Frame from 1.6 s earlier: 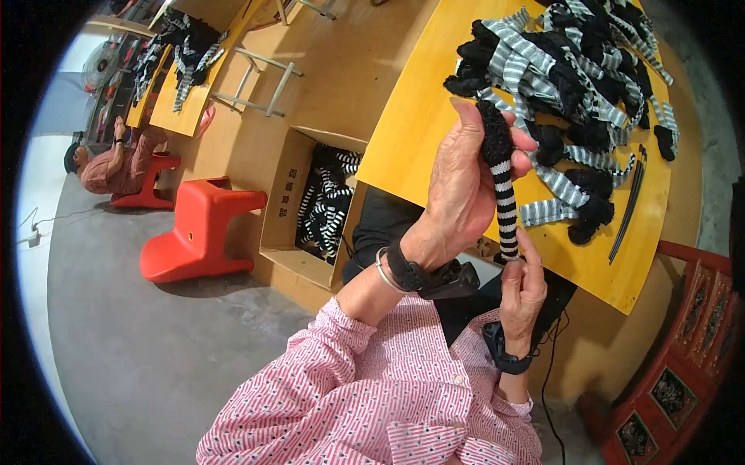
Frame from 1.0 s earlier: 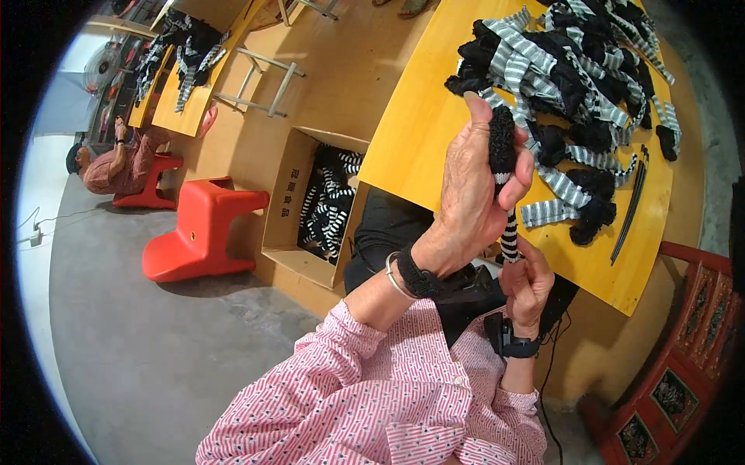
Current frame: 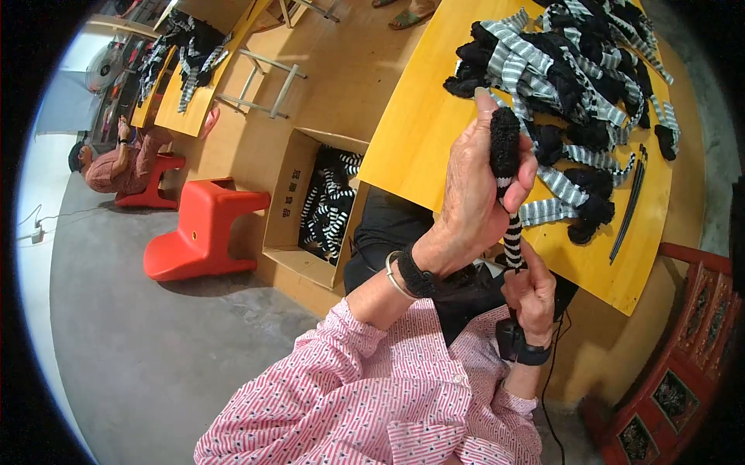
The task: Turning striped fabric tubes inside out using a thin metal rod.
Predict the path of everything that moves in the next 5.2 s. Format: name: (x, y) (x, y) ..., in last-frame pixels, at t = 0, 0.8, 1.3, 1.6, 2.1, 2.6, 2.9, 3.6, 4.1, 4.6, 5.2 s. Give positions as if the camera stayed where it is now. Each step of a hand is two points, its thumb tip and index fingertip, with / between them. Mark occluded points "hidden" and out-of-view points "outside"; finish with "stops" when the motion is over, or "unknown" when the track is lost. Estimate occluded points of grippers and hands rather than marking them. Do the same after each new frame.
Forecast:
black-and-white striped fabric tube with fuzzy black end: (505, 181) (510, 194) (510, 186) (509, 190) (508, 192) (531, 198) (523, 198) (520, 210) (509, 195) (501, 187) (507, 186)
left hand: (480, 102)/(522, 142) (511, 128)/(529, 178) (502, 129)/(525, 173) (502, 115)/(525, 160) (531, 133)/(524, 185) (515, 129)/(558, 173) (510, 135)/(542, 156) (532, 159)/(547, 197) (514, 149)/(532, 173) (491, 118)/(518, 152) (474, 122)/(513, 157)
right hand: (515, 276)/(515, 242) (524, 266)/(515, 247) (515, 260)/(518, 243) (523, 279)/(521, 239) (523, 262)/(517, 249) (531, 270)/(523, 253) (530, 279)/(522, 242) (531, 272)/(525, 254) (521, 261)/(522, 244) (528, 286)/(523, 247) (519, 280)/(520, 248)

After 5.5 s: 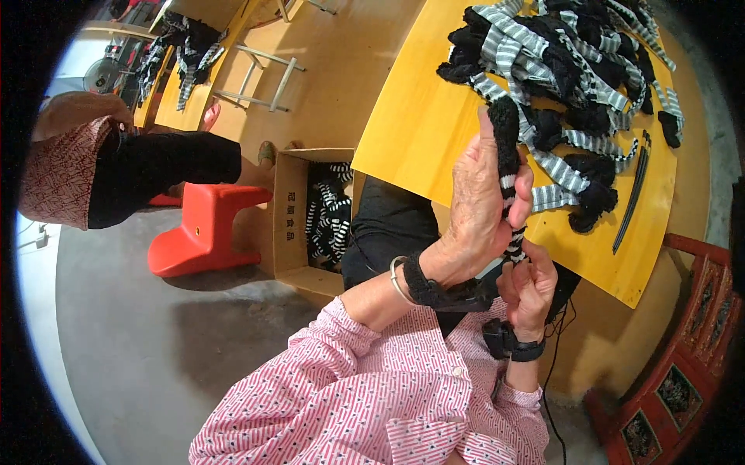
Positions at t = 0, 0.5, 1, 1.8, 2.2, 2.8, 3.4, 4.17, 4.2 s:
black-and-white striped fabric tube with fuzzy black end: (508, 179) (513, 186) (520, 185) (513, 186) (511, 188) (531, 192) (525, 189) (531, 191) (531, 192)
left hand: (484, 122)/(518, 152) (500, 140)/(526, 165) (512, 153)/(531, 174) (480, 109)/(516, 106) (489, 123)/(492, 115) (530, 156)/(515, 138) (508, 142)/(508, 124) (516, 158)/(504, 135) (517, 161)/(505, 138)
right hand: (520, 268)/(521, 237) (526, 262)/(523, 239) (523, 250)/(530, 249) (536, 250)/(531, 251) (529, 259)/(523, 243) (531, 252)/(533, 248) (544, 257)/(546, 238) (530, 265)/(536, 249) (530, 265)/(536, 249)

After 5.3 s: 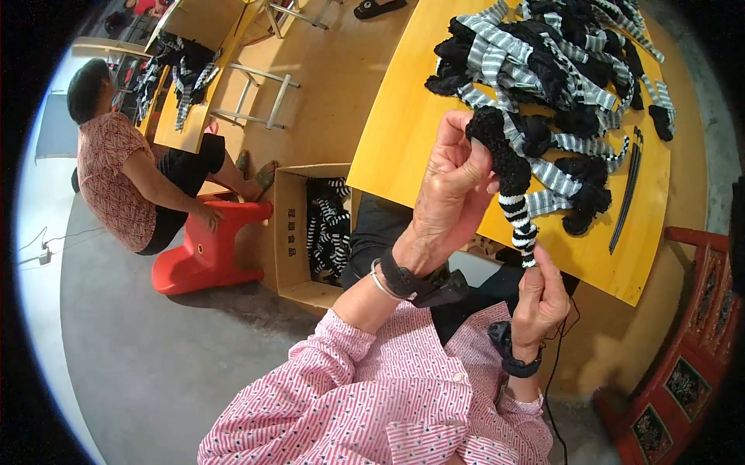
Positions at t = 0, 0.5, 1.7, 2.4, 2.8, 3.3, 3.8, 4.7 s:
black-and-white striped fabric tube with fuzzy black end: (512, 193) (518, 194) (526, 175) (585, 179) (588, 189) (590, 191) (579, 198) (548, 178)
left hand: (494, 144)/(479, 124) (512, 179)/(498, 149) (506, 140)/(497, 140) (456, 73)/(451, 88) (457, 68)/(453, 81) (467, 45)/(462, 54) (516, 47)/(505, 47) (555, 147)/(525, 113)
right hand: (531, 266)/(534, 244) (527, 262)/(525, 243) (556, 241)/(553, 226) (593, 240)/(594, 222) (594, 247)/(593, 232) (597, 256)/(594, 243) (588, 257)/(587, 244) (564, 247)/(570, 228)

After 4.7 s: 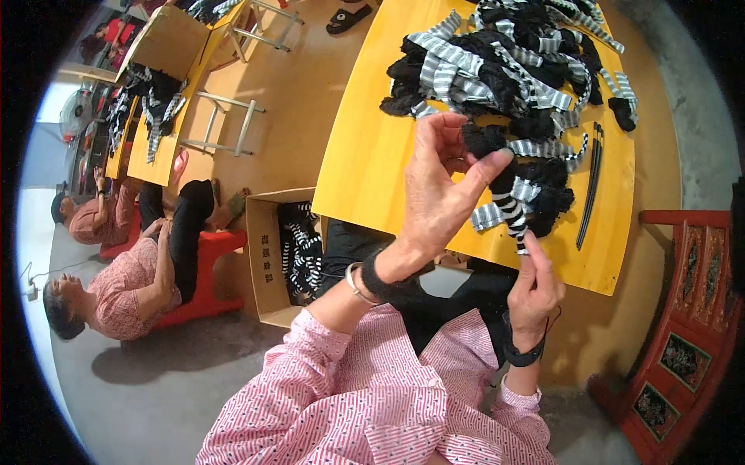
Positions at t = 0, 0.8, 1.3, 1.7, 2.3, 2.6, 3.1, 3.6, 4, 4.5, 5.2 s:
black-and-white striped fabric tube with fuzzy black end: (503, 189) (483, 190) (480, 202) (481, 215) (480, 203) (479, 213) (473, 216) (481, 198) (551, 158) (540, 176) (551, 186)
left hand: (505, 161)/(474, 130) (437, 121)/(485, 138) (441, 125)/(486, 163) (458, 127)/(487, 177) (426, 136)/(491, 160) (433, 140)/(496, 178) (456, 153)/(497, 198) (442, 133)/(487, 144) (457, 45)/(456, 36) outside (499, 55)/(486, 35)
right hand: (527, 252)/(530, 234) (500, 263)/(498, 237) (502, 264)/(499, 241) (499, 270)/(496, 247) (503, 271)/(501, 245) (505, 272)/(499, 250) (493, 271)/(489, 256) (504, 257)/(502, 244) (553, 236)/(553, 218) (547, 241)/(547, 225) (558, 249)/(556, 236)

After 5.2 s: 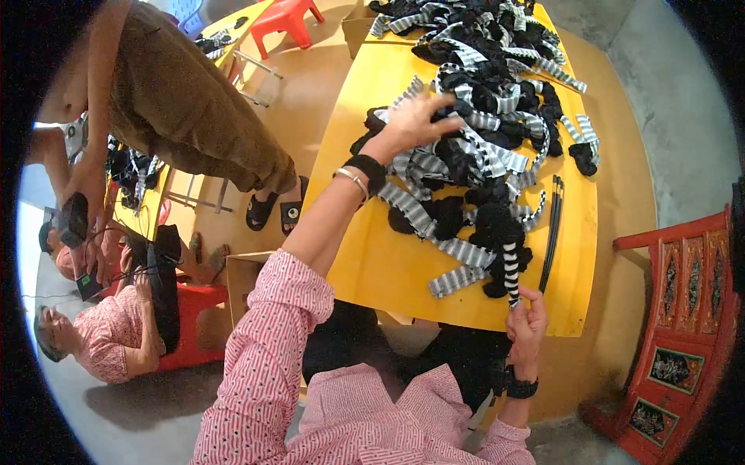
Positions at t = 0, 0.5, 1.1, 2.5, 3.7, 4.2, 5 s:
black-and-white striped fabric tube with fuzzy black end: (510, 244) (500, 237) (426, 272) (436, 272) (389, 358) (398, 364) (397, 365)
left hand: (457, 121)/(445, 99) (419, 130)/(425, 126) (364, 234)/(415, 232) (259, 352)/(303, 331) (320, 339)/(372, 351) (346, 361)/(382, 372) (336, 342)/(380, 375)
right hand: (519, 303)/(516, 290) (506, 299)/(505, 283) (459, 326)/(460, 303) (458, 354)/(458, 328) (432, 388)/(432, 370) (444, 388)/(437, 373) (445, 387)/(438, 368)

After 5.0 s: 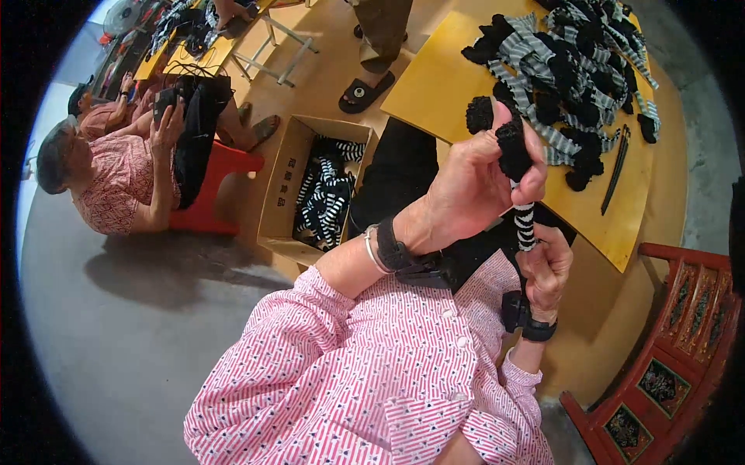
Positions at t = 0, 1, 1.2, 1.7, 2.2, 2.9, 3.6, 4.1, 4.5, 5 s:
black-and-white striped fabric tube with fuzzy black end: (518, 183) (521, 165) (517, 168) (527, 174) (523, 175) (521, 169) (528, 169) (525, 172) (532, 176) (537, 179)
left hand: (496, 107)/(536, 150) (526, 128)/(537, 111) (526, 130)/(543, 129) (520, 124)/(549, 118) (481, 103)/(541, 116) (509, 97)/(545, 128) (500, 88)/(537, 105) (516, 99)/(539, 115) (525, 114)/(543, 125) (530, 119)/(550, 133)
right hand: (536, 246)/(529, 227) (534, 242)/(532, 212) (532, 241)/(530, 213) (542, 236)/(535, 222) (535, 240)/(530, 223) (537, 240)/(531, 221) (529, 261)/(537, 219) (535, 262)/(532, 226) (541, 259)/(538, 225) (543, 257)/(542, 225)

